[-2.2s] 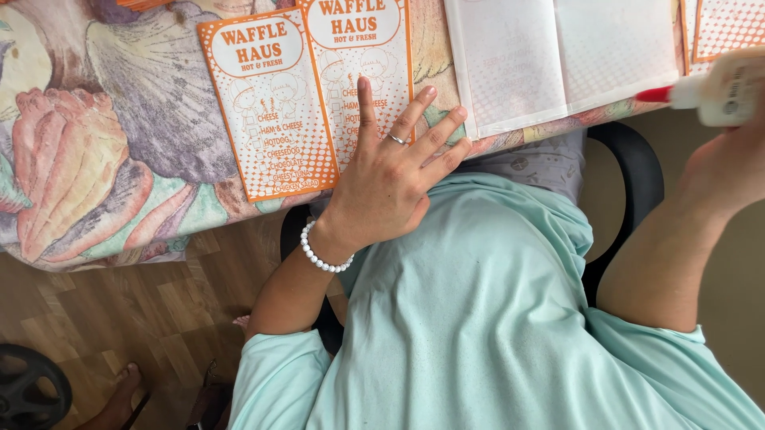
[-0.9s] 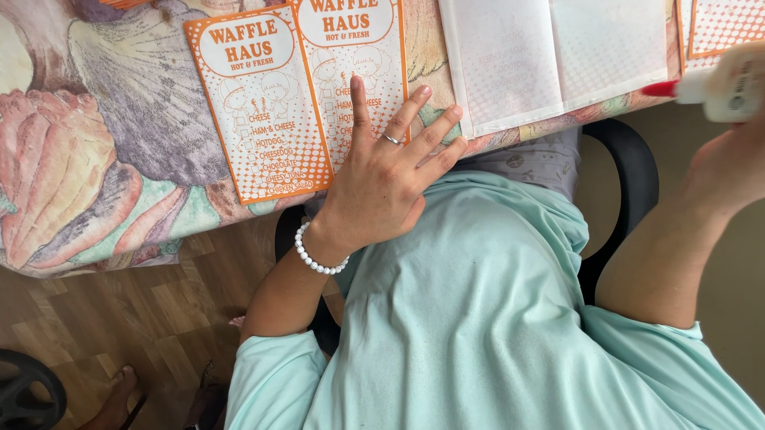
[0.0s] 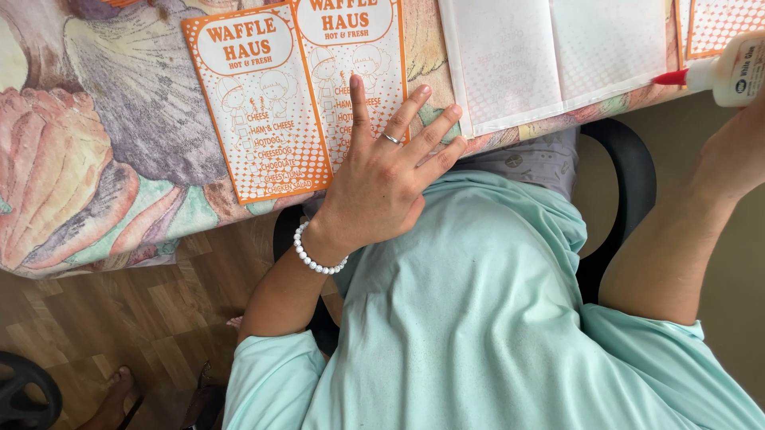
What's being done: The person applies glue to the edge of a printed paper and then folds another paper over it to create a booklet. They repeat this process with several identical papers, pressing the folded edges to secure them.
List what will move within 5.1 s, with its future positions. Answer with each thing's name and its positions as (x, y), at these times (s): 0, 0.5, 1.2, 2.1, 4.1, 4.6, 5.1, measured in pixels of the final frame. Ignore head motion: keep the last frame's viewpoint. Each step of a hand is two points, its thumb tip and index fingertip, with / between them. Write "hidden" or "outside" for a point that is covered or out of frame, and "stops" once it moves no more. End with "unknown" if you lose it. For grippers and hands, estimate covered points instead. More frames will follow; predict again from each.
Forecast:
white glue bottle with red nozzle: (736, 72) (675, 73) (551, 77) (553, 10) hidden hidden outside
left hand: (418, 175)/(464, 142) (418, 163)/(465, 138) (424, 161)/(470, 131) (429, 161)/(462, 133) (430, 161)/(467, 131) (461, 212)/(458, 139) outside/(461, 35)

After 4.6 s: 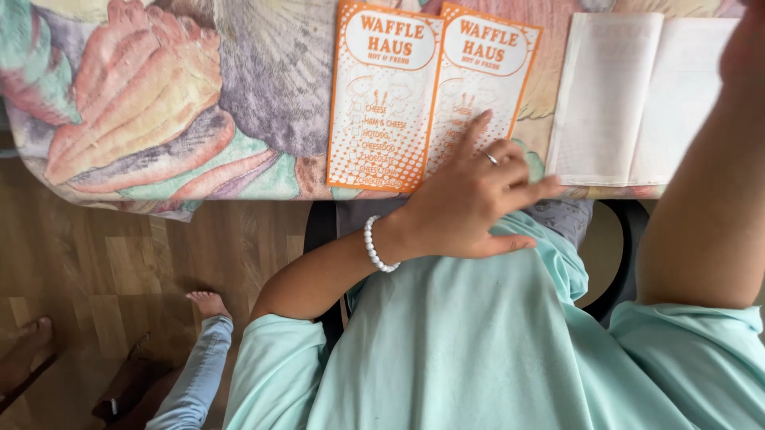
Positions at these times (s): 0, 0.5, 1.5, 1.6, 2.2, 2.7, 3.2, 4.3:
orange and white Waffle Haus paper: (643, 102) (643, 102) (730, 226) (725, 233) (728, 238) (722, 230) (731, 236) (707, 202)
left hand: (535, 247)/(557, 183) (704, 73)/(645, 106) (755, 131)/outside (743, 147)/(747, 179) outside outside outside (700, 173)/(688, 169)

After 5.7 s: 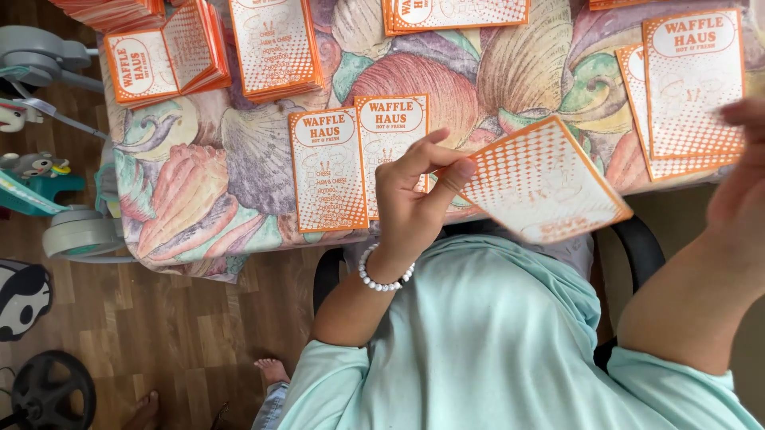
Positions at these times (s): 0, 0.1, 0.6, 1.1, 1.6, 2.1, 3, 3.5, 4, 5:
orange and white Waffle Haus paper: (540, 182) (545, 163) (560, 165) (563, 167) (569, 177) (510, 186) (525, 159) (536, 172) (546, 158) (530, 164)
left hand: (470, 163)/(469, 166) (450, 161)/(452, 167) (495, 148)/(487, 125) (488, 138)/(486, 132) (491, 144)/(489, 138) (505, 159)/(503, 155) (447, 144)/(448, 138) (452, 153)/(449, 148) (445, 130)/(451, 118) (503, 179)/(491, 135)
right hand: outside/(751, 112) (730, 157)/(713, 78) (624, 153)/(692, 109) (659, 143)/(744, 92) (669, 140)/(754, 93) (518, 149)/(532, 155) (603, 122)/(673, 60) (641, 139)/(751, 72) (619, 98)/(688, 35) (535, 132)/(526, 92)

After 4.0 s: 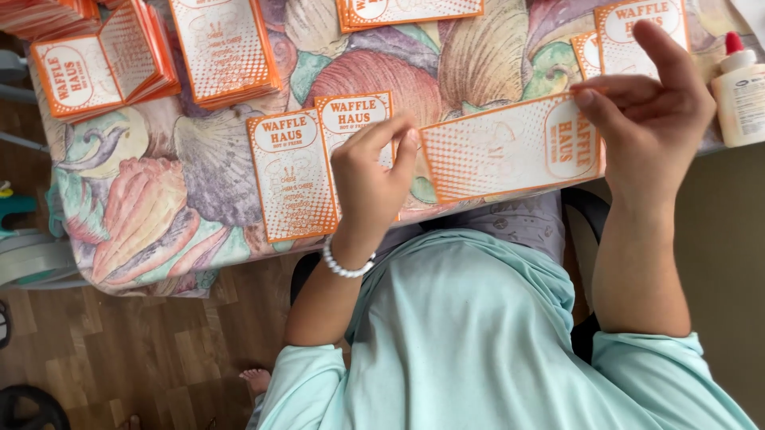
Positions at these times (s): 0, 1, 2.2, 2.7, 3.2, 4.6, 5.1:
white glue bottle with red nozzle: (741, 98) (741, 98) (741, 98) (741, 98) (741, 98) (752, 82) (545, 198)
orange and white Waffle Haus paper: (514, 148) (494, 150) (502, 147) (511, 148) (520, 171) (652, 82) (652, 82)
orange and white Waffle Haus paper: (351, 134) (351, 134) (351, 134) (351, 134) (351, 134) (416, 129) (456, 122)
left hand: (408, 132)/(413, 120) (471, 177)/(456, 132) (470, 172)/(456, 132) (462, 169)/(457, 133) (468, 186)/(472, 166) (456, 190)/(444, 189) (475, 166)/(475, 169)
right hand: (577, 90)/(637, 26) (499, 128)/(487, 87) (536, 120)/(531, 66) (561, 110)/(559, 63) (539, 208)/(534, 229) (734, 105)/(736, 102) (536, 203)/(522, 205)

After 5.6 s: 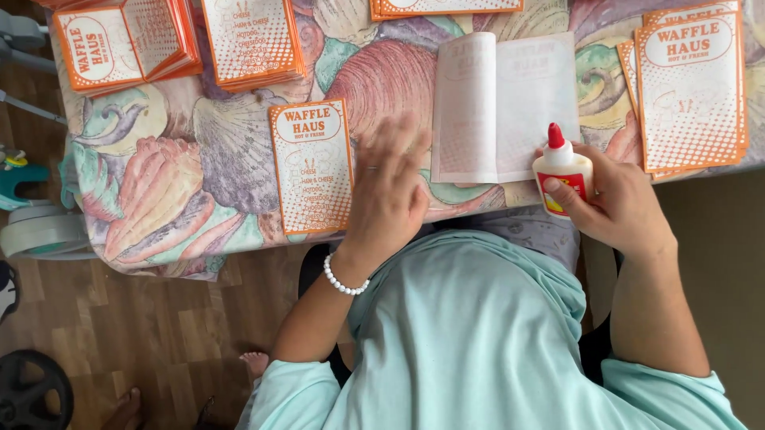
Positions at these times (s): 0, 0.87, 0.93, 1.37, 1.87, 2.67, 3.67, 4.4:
white glue bottle with red nozzle: (563, 179) hidden hidden hidden hidden (518, 180) (523, 176) (559, 168)
left hand: (414, 181)/(430, 133) (439, 207)/(450, 184) (437, 206)/(450, 184) (438, 207)/(454, 186) (434, 209)/(446, 194) stops

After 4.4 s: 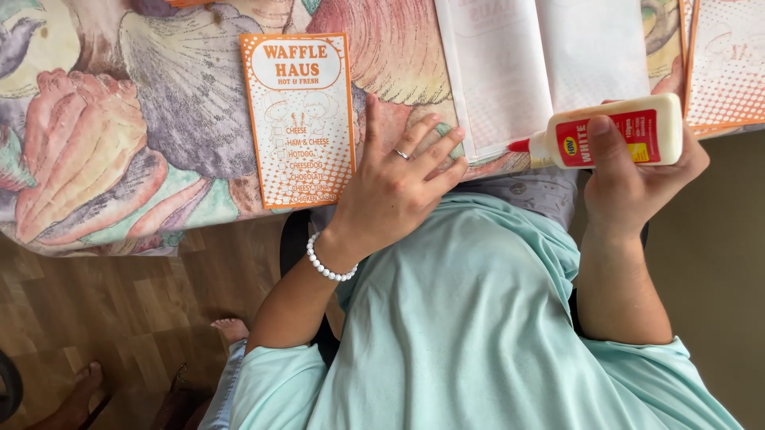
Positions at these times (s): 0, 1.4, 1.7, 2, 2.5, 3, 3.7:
white glue bottle with red nozzle: (610, 134) (739, 104) (737, 133) (634, 137) (661, 128) (583, 123) (566, 107)
right hand: (597, 113)/(602, 127) outside (763, 129)/(764, 132) (627, 123)/(688, 133) (653, 108)/(708, 123) (563, 108)/(602, 108) (544, 104)/(619, 92)

